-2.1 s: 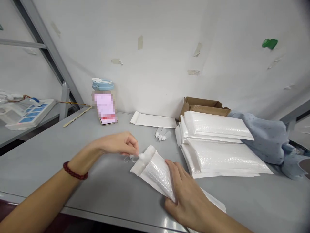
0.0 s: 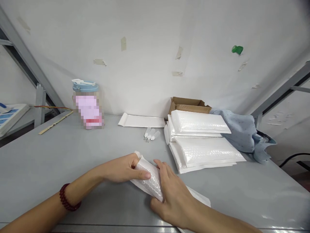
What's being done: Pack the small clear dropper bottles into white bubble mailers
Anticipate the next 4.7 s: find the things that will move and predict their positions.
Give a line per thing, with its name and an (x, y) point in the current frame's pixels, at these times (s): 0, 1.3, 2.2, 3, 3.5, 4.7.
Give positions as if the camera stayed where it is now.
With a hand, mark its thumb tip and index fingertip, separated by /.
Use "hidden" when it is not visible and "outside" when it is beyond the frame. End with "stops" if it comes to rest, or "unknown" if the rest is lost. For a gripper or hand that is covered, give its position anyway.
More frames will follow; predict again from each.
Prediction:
white bubble mailer: (165, 190) (160, 185) (163, 194) (196, 150) (215, 148) (213, 145)
white bubble mailer: (142, 121) (142, 121) (142, 121) (142, 121) (142, 121) (136, 135)
left hand: (150, 175)/(143, 185) (151, 155)/(146, 165) (151, 157)/(154, 153) (171, 142)/(161, 152) (188, 137)/(183, 144) (111, 121)/(115, 121)
right hand: (153, 199)/(153, 161) (156, 162)/(155, 158) unknown

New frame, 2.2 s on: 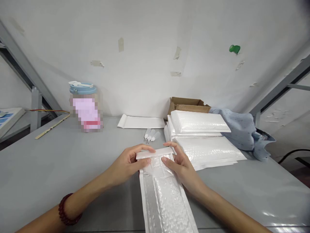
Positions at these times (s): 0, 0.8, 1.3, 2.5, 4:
white bubble mailer: (166, 197) (198, 151) (216, 148) (214, 145) (214, 145)
white bubble mailer: (141, 122) (141, 122) (141, 122) (136, 137) (173, 191)
left hand: (152, 159)/(155, 155) (172, 143)/(162, 154) (189, 138)/(184, 145) (110, 124)/(114, 123) (148, 141)/(150, 138)

